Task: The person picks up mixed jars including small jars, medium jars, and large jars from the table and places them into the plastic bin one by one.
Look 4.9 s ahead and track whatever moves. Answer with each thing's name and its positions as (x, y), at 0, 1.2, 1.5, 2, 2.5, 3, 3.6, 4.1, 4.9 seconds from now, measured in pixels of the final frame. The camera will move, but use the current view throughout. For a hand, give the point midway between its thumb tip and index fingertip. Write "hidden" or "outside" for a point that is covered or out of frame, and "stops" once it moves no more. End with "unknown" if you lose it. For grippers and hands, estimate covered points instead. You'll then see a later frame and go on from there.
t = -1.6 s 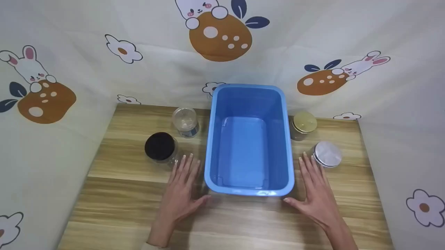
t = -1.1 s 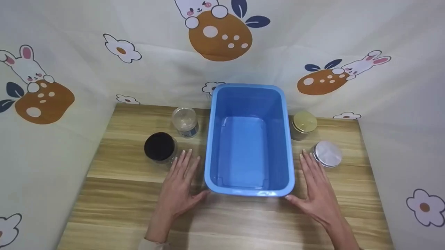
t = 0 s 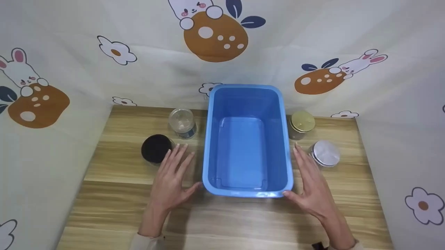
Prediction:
left hand: (194, 170) (182, 159) (179, 158) (176, 156) (171, 152) (166, 149) (161, 147) (159, 147) (156, 149)

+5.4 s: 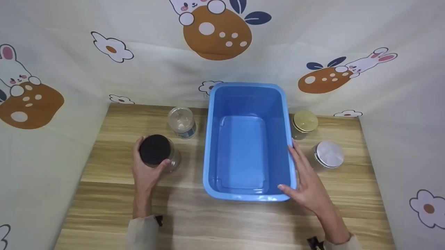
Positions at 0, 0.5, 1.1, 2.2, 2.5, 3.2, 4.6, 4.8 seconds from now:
clear jar with black lid: (159, 153) (159, 153) (157, 152) (156, 149) (157, 148) (157, 145) (173, 125) (175, 123)
left hand: (154, 151) (154, 151) (153, 149) (153, 146) (155, 145) (157, 141) (175, 124) (177, 121)

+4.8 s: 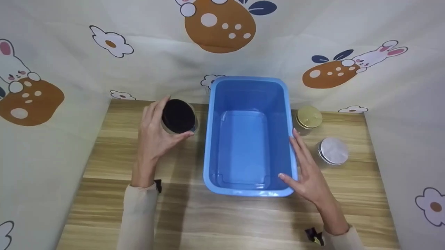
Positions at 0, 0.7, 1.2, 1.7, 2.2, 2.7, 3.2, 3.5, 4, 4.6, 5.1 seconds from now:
clear jar with black lid: (177, 119) (188, 108) (193, 104) (203, 99) (215, 99) (228, 97) (238, 98) (241, 103) (244, 103) (251, 101) (255, 100)
left hand: (179, 117) (200, 107) (213, 105) (229, 103) (244, 104) (259, 102) (269, 105) (272, 110) (274, 111) (282, 108) (286, 105)

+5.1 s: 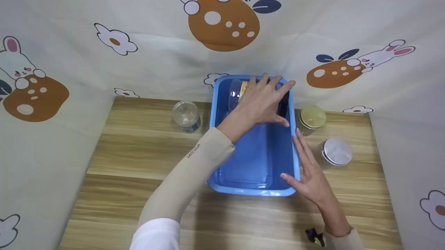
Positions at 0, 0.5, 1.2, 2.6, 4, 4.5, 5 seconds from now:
clear jar with black lid: (258, 99) (259, 104) (257, 108) (252, 114) (249, 118) stops
left hand: (290, 105) (289, 109) (283, 113) (275, 116) (272, 121) (270, 122) (268, 122)

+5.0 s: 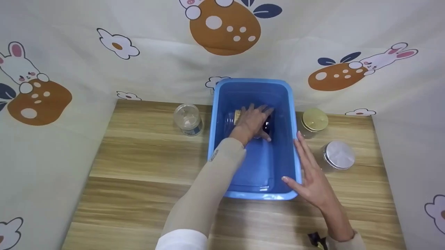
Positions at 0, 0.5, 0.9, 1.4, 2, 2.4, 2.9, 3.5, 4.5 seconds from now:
left hand: (270, 125) (271, 124) (274, 122) (277, 120) (285, 114) (284, 112) (286, 110) unknown

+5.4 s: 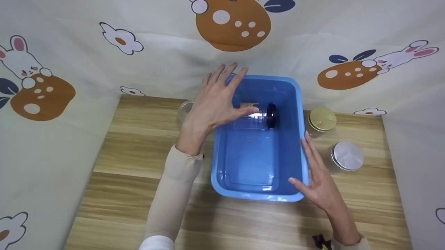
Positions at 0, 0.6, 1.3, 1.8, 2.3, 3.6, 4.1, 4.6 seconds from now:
left hand: (249, 91) (232, 93) (214, 95) (206, 98) (202, 104) (197, 111) stops

